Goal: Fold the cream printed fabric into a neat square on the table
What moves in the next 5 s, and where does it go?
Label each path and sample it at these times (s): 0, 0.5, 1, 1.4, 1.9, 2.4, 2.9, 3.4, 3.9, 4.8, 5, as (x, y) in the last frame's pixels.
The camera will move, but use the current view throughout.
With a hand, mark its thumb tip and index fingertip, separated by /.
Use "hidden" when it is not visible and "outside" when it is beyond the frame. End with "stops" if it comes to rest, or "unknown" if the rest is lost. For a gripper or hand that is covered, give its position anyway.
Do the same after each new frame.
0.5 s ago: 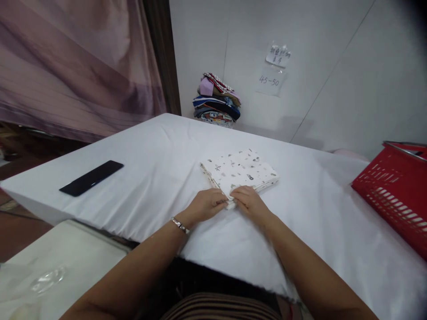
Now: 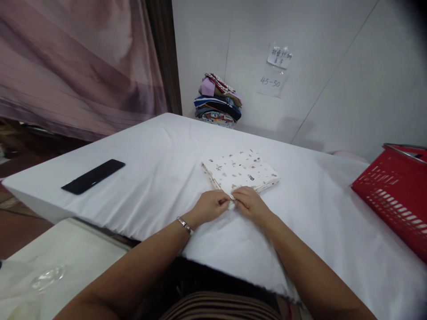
left hand: (227, 203)/(229, 206) (224, 203)/(229, 204) (227, 201)/(229, 203) (227, 204)/(228, 206) (205, 184)/(208, 183) (204, 169)/(205, 161) (202, 164)/(204, 159) (240, 201)/(243, 190) (237, 205)/(243, 190) stops
right hand: (235, 202)/(228, 199) (235, 203)/(228, 198) (235, 201)/(229, 198) (239, 199)/(231, 195) (238, 205)/(229, 201) (234, 208)/(226, 198) (232, 203)/(225, 196) (255, 189)/(248, 184) (278, 174)/(276, 175) (268, 171)/(269, 165) (257, 177)/(256, 171)

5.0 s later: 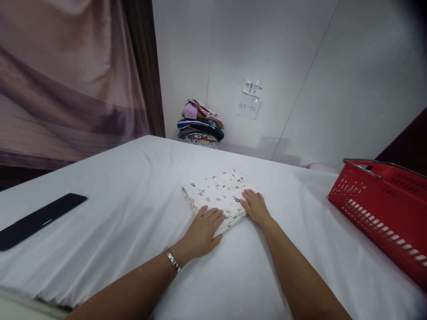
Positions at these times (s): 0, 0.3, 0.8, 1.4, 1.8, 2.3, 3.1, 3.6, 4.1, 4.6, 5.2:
folded cream printed fabric: (220, 195) (220, 195) (224, 195) (222, 200) (222, 200) (220, 204) stops
left hand: (220, 235)/(229, 218) (219, 235)/(228, 218) (193, 226)/(210, 214) (198, 212)/(200, 215) (192, 199)/(190, 193) (190, 198)/(188, 189) (188, 199)/(190, 193) stops
right hand: (242, 199)/(241, 193) (249, 196)/(248, 190) (256, 203)/(255, 201) (251, 209)/(256, 195) (249, 199)/(257, 190) (247, 208)/(251, 195) (230, 197)/(235, 189) (195, 186)/(199, 176) (199, 183)/(203, 174) (232, 189)/(236, 181) (239, 191)/(240, 184)

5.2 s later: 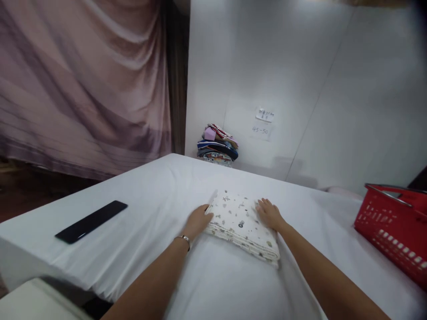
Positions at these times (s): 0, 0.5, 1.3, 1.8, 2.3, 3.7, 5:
folded cream printed fabric: (241, 222) (242, 221) (239, 233) (243, 229) (249, 228) (253, 230) (253, 228)
right hand: (257, 209)/(258, 202) (259, 209)/(259, 206) (261, 228)/(265, 220) (265, 230)/(264, 222) (269, 228)/(270, 216) (253, 274)/(245, 273) (240, 245)/(243, 253)

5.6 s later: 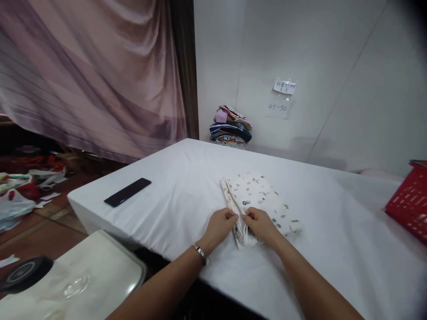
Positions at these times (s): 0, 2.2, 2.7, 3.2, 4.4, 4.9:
left hand: (237, 217)/(236, 221) (232, 185)/(229, 189) (229, 181)/(226, 177) (227, 178)/(225, 179) (227, 180)/(224, 179) (231, 183)/(223, 187)
right hand: (244, 216)/(247, 222) (236, 231)/(234, 218) (234, 235)/(233, 217) (234, 240)/(229, 219) (234, 231)/(232, 214) (235, 231)/(232, 214)

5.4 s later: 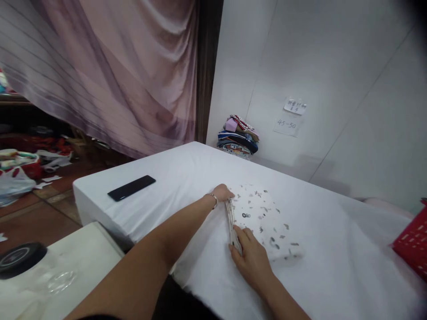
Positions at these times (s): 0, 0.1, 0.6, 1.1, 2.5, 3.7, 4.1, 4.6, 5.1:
folded cream printed fabric: (260, 220) (260, 219) (260, 221) (260, 220) (258, 219) (251, 222) (251, 225) (252, 226) (258, 224)
left hand: (234, 197)/(228, 199) (233, 196)/(228, 199) (231, 195)/(228, 197) (229, 193)/(230, 197) (227, 187)/(225, 191) (240, 197)/(237, 189) (238, 196)/(234, 186) stops
right hand: (235, 246)/(233, 227) (235, 246)/(232, 227) (235, 246)/(231, 230) (235, 245)/(230, 233) (232, 255)/(223, 237) (252, 204)/(247, 196) (246, 188)/(250, 182) (248, 188)/(252, 183) (270, 218)/(278, 209)

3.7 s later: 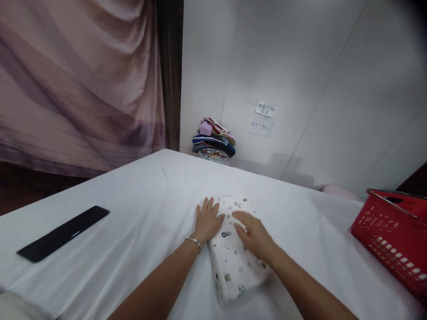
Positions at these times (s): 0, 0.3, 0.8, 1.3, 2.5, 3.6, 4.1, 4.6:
folded cream printed fabric: (237, 245) (237, 245) (238, 245) (244, 242) (252, 230) (253, 231) (251, 227) (251, 227)
left hand: (222, 215)/(219, 204) (220, 214)/(214, 202) (220, 215)/(215, 203) (221, 214)/(215, 202) (227, 231)/(233, 233) (225, 227)/(231, 227) unknown
right hand: (237, 228)/(230, 217) (228, 203)/(232, 194) (229, 202)/(233, 194) (256, 232)/(262, 219) (249, 256)/(246, 253) (249, 261)/(248, 261) (253, 269)/(246, 260) (252, 266)/(247, 259)

